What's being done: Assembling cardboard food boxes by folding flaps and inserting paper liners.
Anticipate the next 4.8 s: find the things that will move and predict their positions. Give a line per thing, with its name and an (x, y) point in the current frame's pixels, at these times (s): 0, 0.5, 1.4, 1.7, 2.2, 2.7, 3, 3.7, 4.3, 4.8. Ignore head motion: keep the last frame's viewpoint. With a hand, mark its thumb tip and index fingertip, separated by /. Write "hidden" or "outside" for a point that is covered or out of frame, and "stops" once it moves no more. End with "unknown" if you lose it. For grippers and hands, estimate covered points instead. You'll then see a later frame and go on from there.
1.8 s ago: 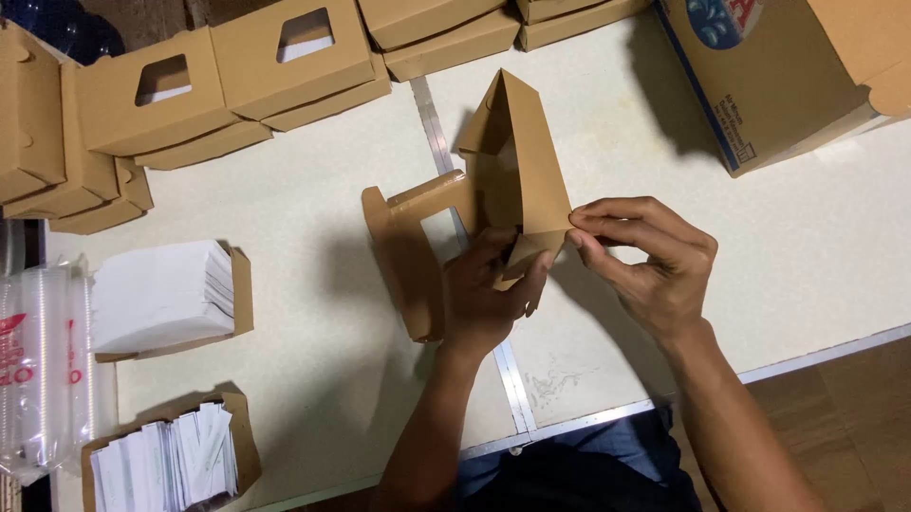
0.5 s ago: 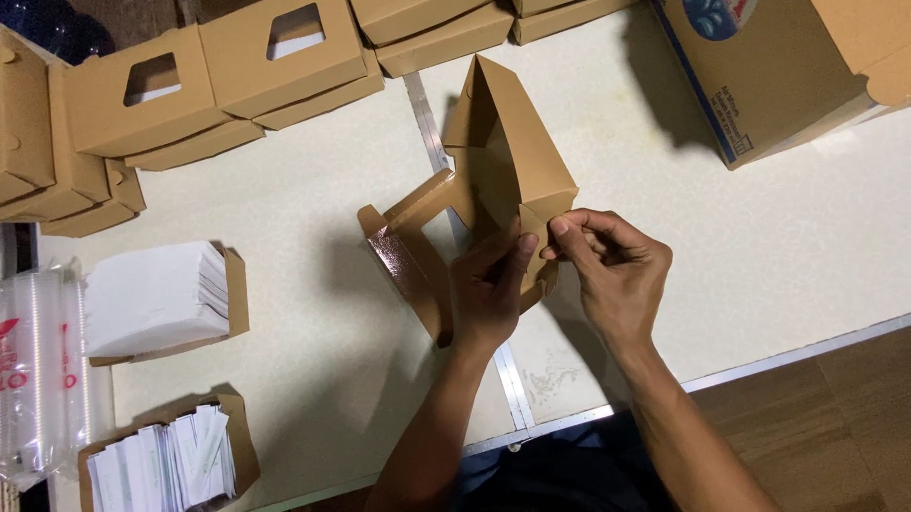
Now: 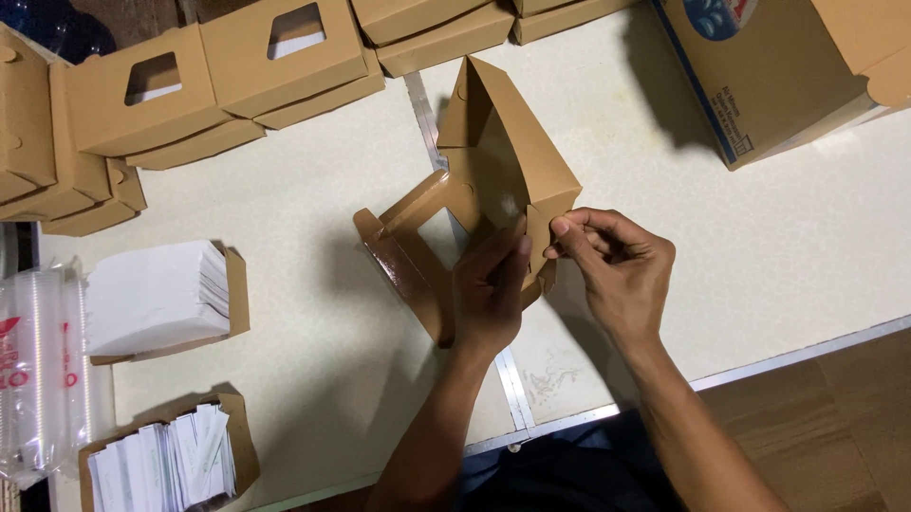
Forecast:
brown cardboard food box with window lid: (477, 199) (472, 197) (454, 214) (457, 212) (455, 212) (455, 212) (461, 202) (447, 218) (449, 224) (510, 190)
left hand: (518, 242)/(539, 249) (513, 240)/(521, 230) (518, 244)/(528, 236) (514, 242)/(526, 241) (513, 248)/(521, 245) (540, 254)/(545, 239) (541, 263)/(540, 239) (472, 284)/(418, 257) (464, 268)/(412, 258) (514, 269)/(517, 229)
right hand: (553, 222)/(558, 216) (546, 233)/(553, 225) (532, 237)/(548, 253) (529, 234)/(544, 246) (528, 238)/(540, 244) (575, 224)/(606, 206) (558, 251)/(566, 244) (575, 261)/(575, 269) (566, 267)/(555, 275) (552, 253)/(544, 257)

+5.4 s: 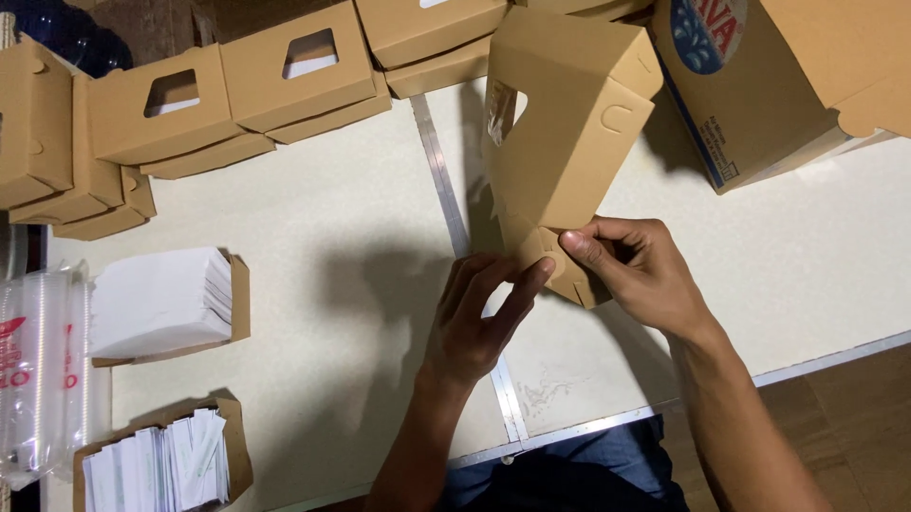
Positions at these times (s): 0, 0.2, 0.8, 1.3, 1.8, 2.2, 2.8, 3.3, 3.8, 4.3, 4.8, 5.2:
brown cardboard food box with window lid: (555, 164) (577, 161) (539, 172) (544, 173) (544, 164) (544, 163) (546, 172) (519, 197) (491, 346) (511, 315) (550, 279) (551, 270)
left hand: (526, 269)/(550, 261) (526, 270)/(553, 263) (526, 274)/(559, 267) (523, 279)/(557, 269) (519, 281)/(556, 265) (513, 280)/(510, 251) (506, 274)/(484, 243) (428, 251)/(445, 231) (408, 243)/(434, 209) (432, 325)/(445, 197) (531, 336)/(476, 204) (531, 332)/(460, 224)
right hand: (568, 241)/(560, 263) (570, 241)/(562, 265) (562, 236)/(564, 273) (556, 238)/(562, 263) (552, 241)/(566, 255) (538, 251)/(554, 253) (526, 263)/(544, 252) (505, 297)/(522, 297) (527, 358)/(540, 352) (531, 281)/(540, 280) (602, 245)/(543, 214) (601, 227)/(511, 247)

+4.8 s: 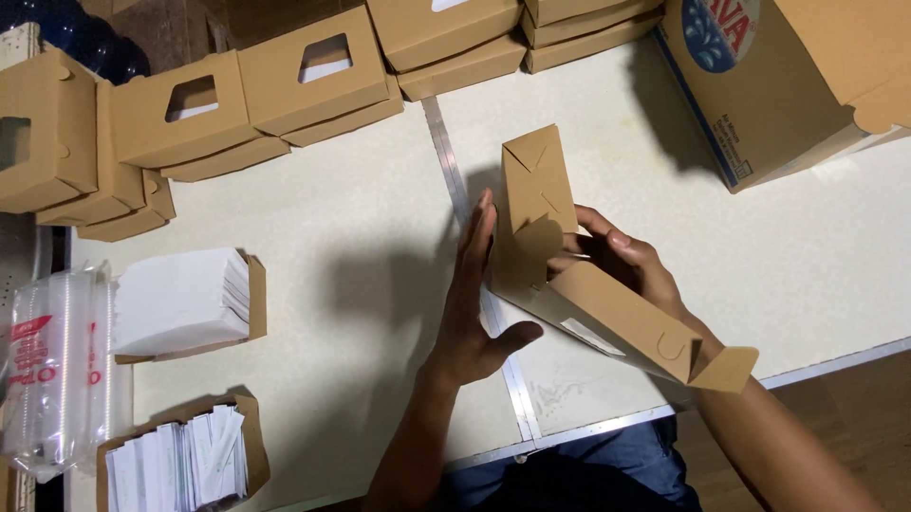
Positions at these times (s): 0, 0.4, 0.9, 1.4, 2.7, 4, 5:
brown cardboard food box with window lid: (562, 277) (564, 268) (547, 290) (548, 281) (549, 312) (543, 312) (540, 306)
left hand: (544, 332)/(489, 203) (545, 329)/(473, 223) (497, 312)/(482, 216) (506, 301)/(479, 230) (491, 340)/(478, 259) (522, 328)/(511, 301) (521, 320)/(506, 284)
right hand: (614, 243)/(554, 214) (614, 225)/(524, 246) (574, 257)/(530, 273) (553, 256)/(529, 262) (534, 268)/(514, 276) (539, 277)/(535, 311) (541, 269)/(519, 293)

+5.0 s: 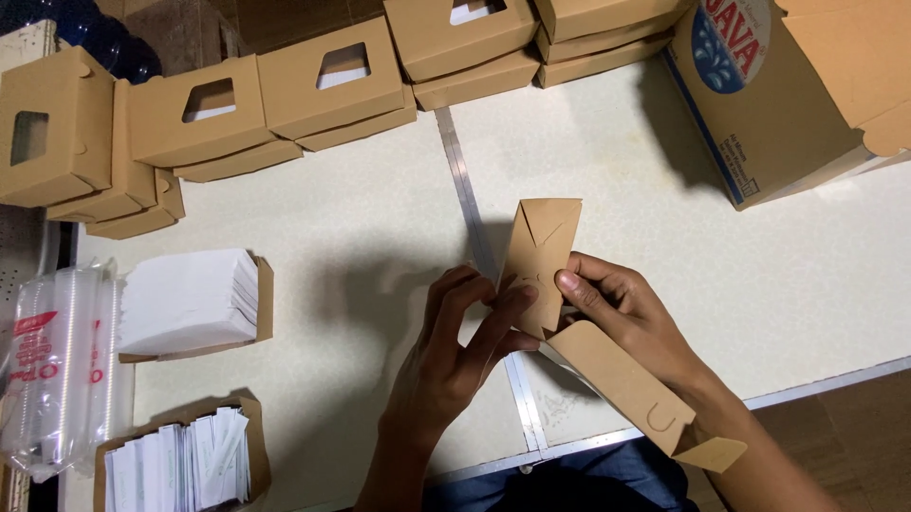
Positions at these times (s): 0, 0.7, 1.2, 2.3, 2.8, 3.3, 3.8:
left hand: (538, 326)/(526, 290) (532, 324)/(519, 294) (509, 315)/(502, 278) (509, 314)/(515, 283) (499, 310)/(483, 244) (514, 307)/(501, 240) (521, 313)/(502, 246)
right hand: (559, 277)/(535, 299) (557, 275)/(548, 313) (557, 284)/(573, 319) (549, 286)/(566, 318) (540, 286)/(512, 302) (548, 282)/(542, 333) (544, 287)/(561, 337)

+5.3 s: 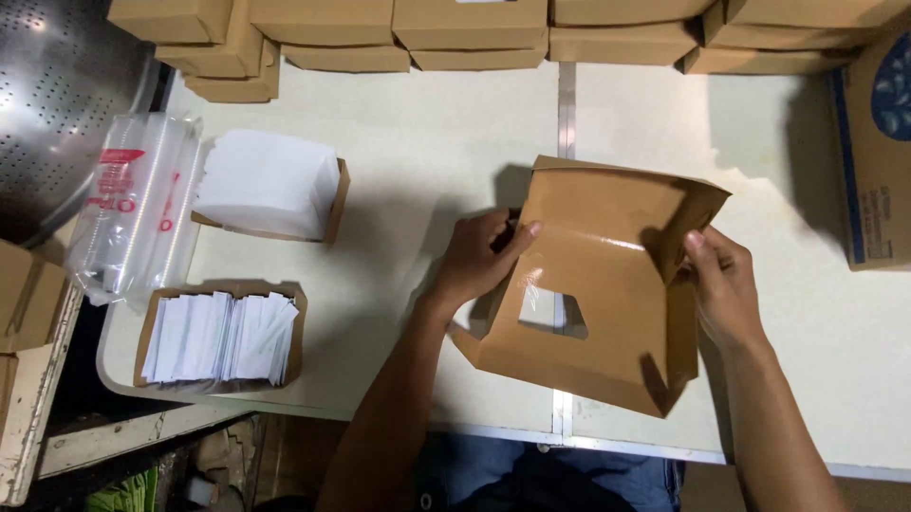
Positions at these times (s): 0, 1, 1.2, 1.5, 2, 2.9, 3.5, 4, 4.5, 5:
brown cardboard food box with window lid: (595, 277) (606, 271) (599, 270) (596, 269) (589, 285) (580, 269) (588, 255) (582, 256) (582, 262) (580, 264)
left hand: (536, 227)/(503, 248) (519, 229)/(532, 217) (524, 219)/(529, 202) (515, 237)/(518, 195) (533, 251)/(548, 205) (491, 239)/(500, 206) (494, 226)/(511, 196) (508, 227)/(511, 193) (509, 235)/(505, 187) (514, 228)/(518, 207)
right hand: (689, 233)/(676, 258) (684, 229)/(667, 227) (662, 235)/(658, 204) (646, 253)/(648, 223) (641, 276)/(649, 202) (643, 279)/(656, 216) (647, 257)/(660, 247) (668, 248)/(647, 222) (665, 250)/(648, 220) (661, 253)/(645, 218)

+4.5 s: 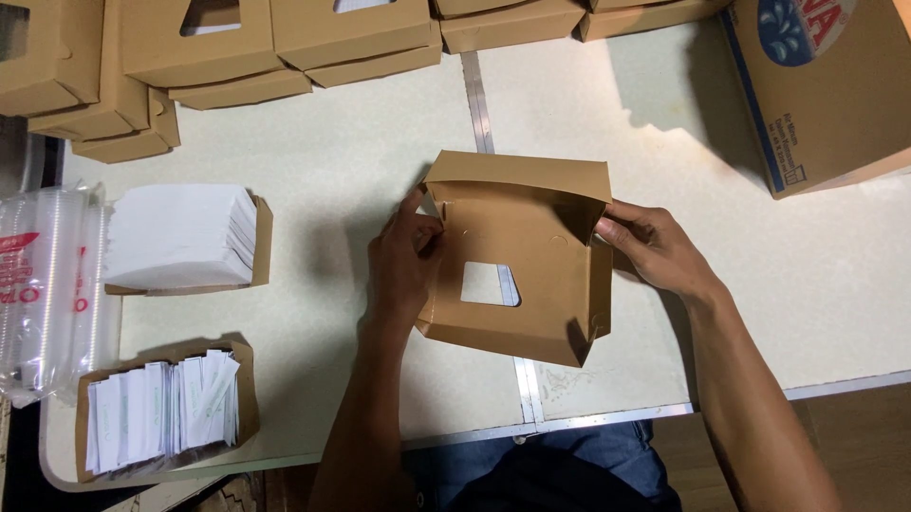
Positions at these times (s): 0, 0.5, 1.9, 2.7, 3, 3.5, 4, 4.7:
brown cardboard food box with window lid: (515, 253) (514, 256) (515, 260) (546, 255) (522, 284) (520, 274) (516, 298) (478, 341)
left hand: (441, 241)/(424, 194) (444, 233)/(443, 211) (442, 233)/(438, 236) (424, 256)/(365, 188) (432, 294)/(415, 234) (390, 270)/(407, 195) (429, 236)/(392, 169) (608, 263)/(569, 282)
right hand: (590, 226)/(569, 199) (585, 229)/(566, 197) (586, 232)/(568, 194) (605, 336)/(674, 265) (603, 421)/(615, 347) (619, 237)/(606, 197) (605, 247)/(606, 238) (586, 286)/(580, 274)

